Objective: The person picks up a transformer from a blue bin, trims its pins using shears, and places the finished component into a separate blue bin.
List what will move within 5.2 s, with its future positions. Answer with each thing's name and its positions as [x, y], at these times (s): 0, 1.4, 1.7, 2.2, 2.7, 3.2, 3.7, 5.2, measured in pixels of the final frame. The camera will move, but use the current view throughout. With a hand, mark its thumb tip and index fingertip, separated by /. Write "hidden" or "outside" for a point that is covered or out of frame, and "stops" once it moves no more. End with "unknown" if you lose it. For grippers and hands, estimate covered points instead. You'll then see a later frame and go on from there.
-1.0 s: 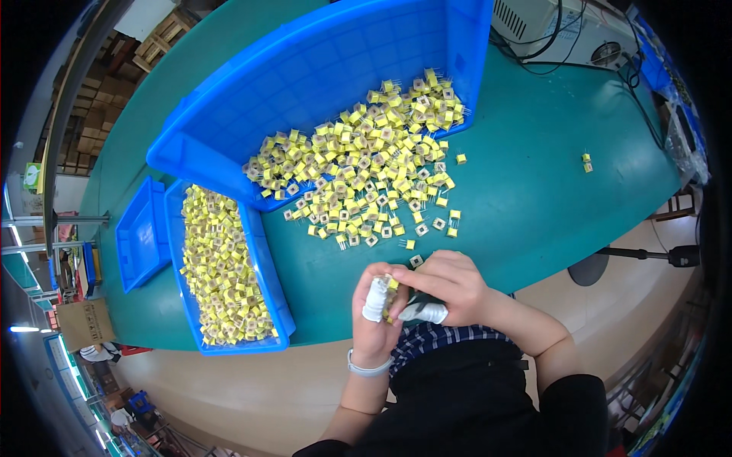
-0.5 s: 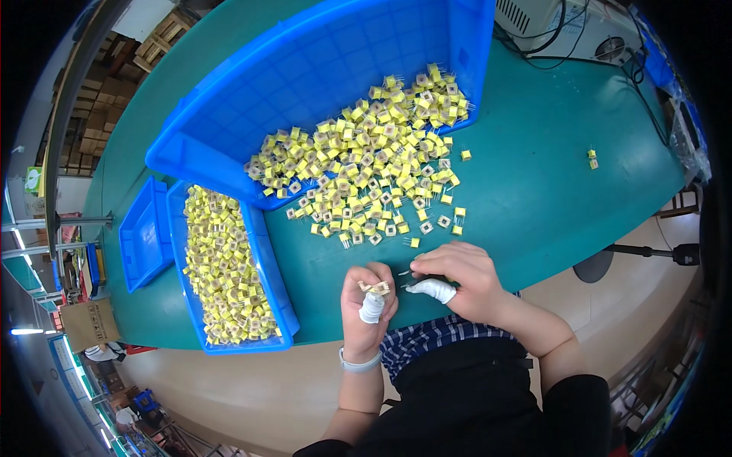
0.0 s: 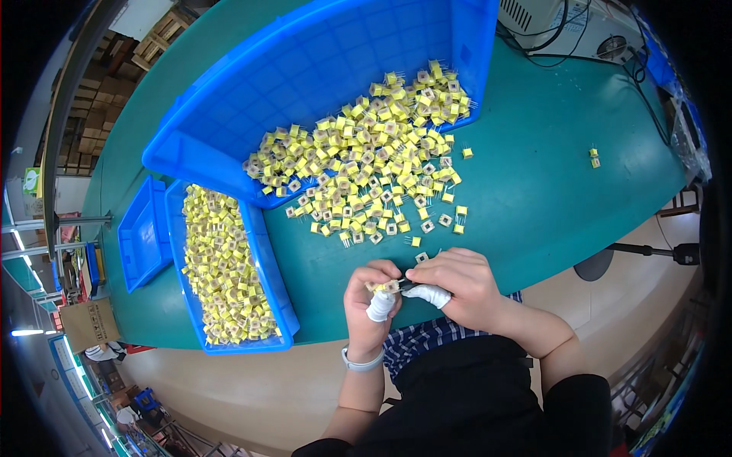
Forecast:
metal shears with yellow handle: [414, 284] [408, 289] [408, 287] [419, 247] [417, 250] [430, 254] [414, 277] [393, 284]
small yellow transformer: [385, 288] [381, 296] [381, 296] [361, 304] [370, 311] [380, 308] hidden hidden
small yellow transformer: [422, 257] [422, 257] [422, 257] [413, 256] [405, 255] [396, 254] [375, 279] [359, 290]
left hand: [386, 291]/[382, 279] [373, 277]/[376, 283] [370, 276]/[377, 280] [335, 284]/[355, 286] [355, 286]/[357, 273] [376, 270]/[384, 250] [372, 287]/[377, 268] [352, 293]/[355, 279]
right hand: [416, 290]/[415, 277] [412, 291]/[405, 282] [412, 290]/[407, 278] [433, 253]/[416, 234] [429, 251]/[424, 244] [406, 260]/[405, 248] [394, 292]/[392, 266] [397, 291]/[390, 272]

